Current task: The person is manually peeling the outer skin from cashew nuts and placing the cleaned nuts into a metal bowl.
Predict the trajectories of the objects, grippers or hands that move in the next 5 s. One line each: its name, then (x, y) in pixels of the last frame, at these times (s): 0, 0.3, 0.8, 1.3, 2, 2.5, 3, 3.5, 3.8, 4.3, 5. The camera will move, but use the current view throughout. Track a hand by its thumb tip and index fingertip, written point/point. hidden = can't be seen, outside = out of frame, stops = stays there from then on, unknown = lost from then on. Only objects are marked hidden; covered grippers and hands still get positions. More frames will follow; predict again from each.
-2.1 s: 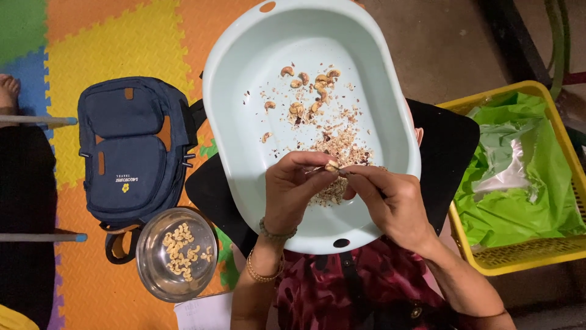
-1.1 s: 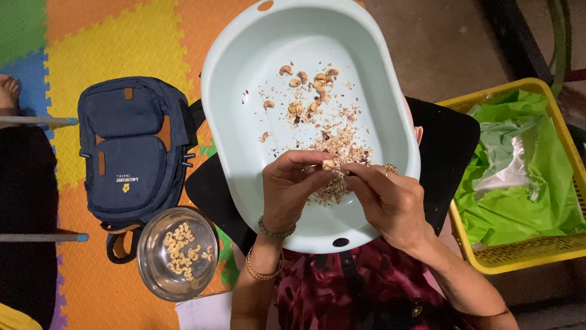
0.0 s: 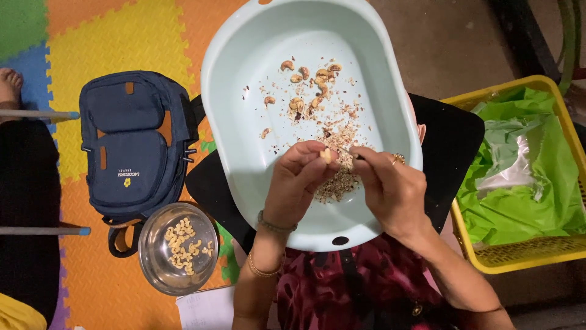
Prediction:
cashew nut with brown skin: (287, 65) (287, 65) (287, 65) (287, 65) (303, 110) (316, 147) (308, 150) (307, 160) (305, 165) (312, 165) (314, 161)
small black-handled peeling knife: (360, 158) (358, 160) (359, 169) (355, 170) (365, 160) (354, 137) (352, 147) (362, 170) (362, 171) (363, 172) (376, 167)
left hand: (322, 161)/(322, 147) (314, 156)/(328, 146) (162, 230)/(158, 227) (182, 155)/(178, 143) (297, 96)/(294, 75) (316, 155)/(323, 135) (315, 166)/(308, 137) (309, 169)/(305, 144) (312, 175)/(309, 152) (320, 177)/(317, 152) (323, 172)/(318, 146)
right hand: (359, 157)/(353, 152) (362, 163)/(353, 156) (360, 180)/(356, 166) (357, 176)/(354, 170) (367, 167)/(363, 160) (329, 137)/(328, 131) (343, 148)/(333, 142) (341, 169)/(326, 164) (335, 174)/(323, 169) (346, 172)/(329, 165) (344, 169)/(331, 160)

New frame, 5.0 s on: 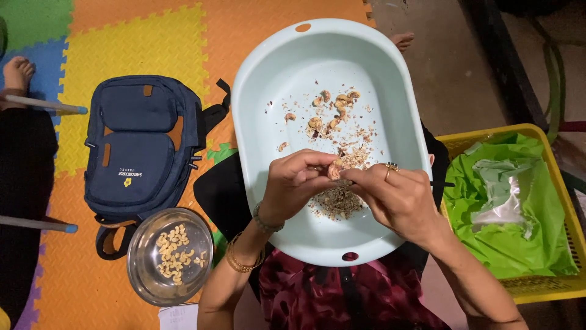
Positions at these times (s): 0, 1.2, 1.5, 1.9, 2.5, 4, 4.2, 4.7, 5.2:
small black-handled peeling knife: (386, 182) (387, 184) (383, 185) (396, 184) (395, 185) (376, 177) (376, 178) (387, 176) (387, 173)
right hand: (357, 181)/(345, 172) (357, 181)/(345, 172) (356, 184)/(347, 178) (363, 177)/(355, 166) (366, 185)/(352, 175) (353, 174)/(340, 165) (351, 179)/(339, 171) (352, 177)/(342, 168) (346, 171)/(339, 166)

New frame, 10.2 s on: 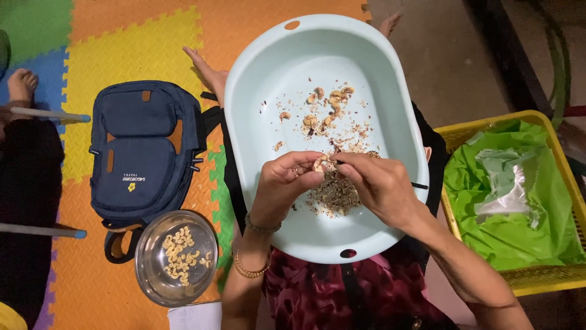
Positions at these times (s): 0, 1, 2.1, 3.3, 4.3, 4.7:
small black-handled peeling knife: (374, 173) (373, 178) (373, 180) (381, 175) (360, 164) (357, 168)
left hand: (323, 179)/(322, 157) (319, 185)/(320, 163) (323, 186)/(324, 162) (325, 176)/(321, 157) (334, 184)/(326, 150) (327, 184)/(326, 154)
right hand: (343, 167)/(331, 159) (346, 176)/(335, 165) (348, 173)/(336, 163) (344, 166)/(334, 162) (329, 171)/(329, 162) (333, 173)/(328, 174)

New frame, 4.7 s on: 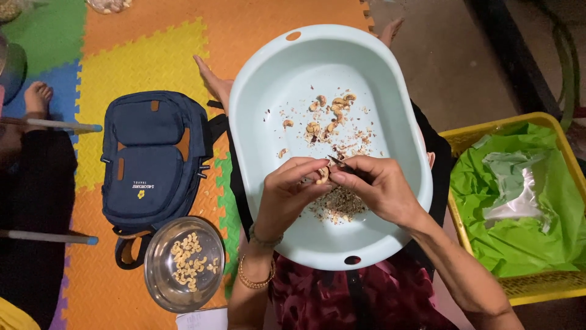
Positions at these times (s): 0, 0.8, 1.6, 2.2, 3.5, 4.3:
cashew nut with brown skin: (322, 174) (323, 177) (327, 176) (318, 171) (332, 240) hidden
small black-handled peeling knife: (358, 171) (357, 181) (369, 176) (367, 178) (366, 175) (438, 176)
left hand: (329, 187)/(327, 158) (320, 183)/(316, 174) (326, 189)/(326, 173) (318, 174)/(320, 167) (320, 173)/(333, 169) (354, 182)/(345, 195)
right hand: (334, 177)/(329, 178) (333, 192)/(329, 175) (337, 187)/(334, 171) (337, 185)/(332, 170) (343, 177)/(338, 165) (419, 155)/(406, 153)

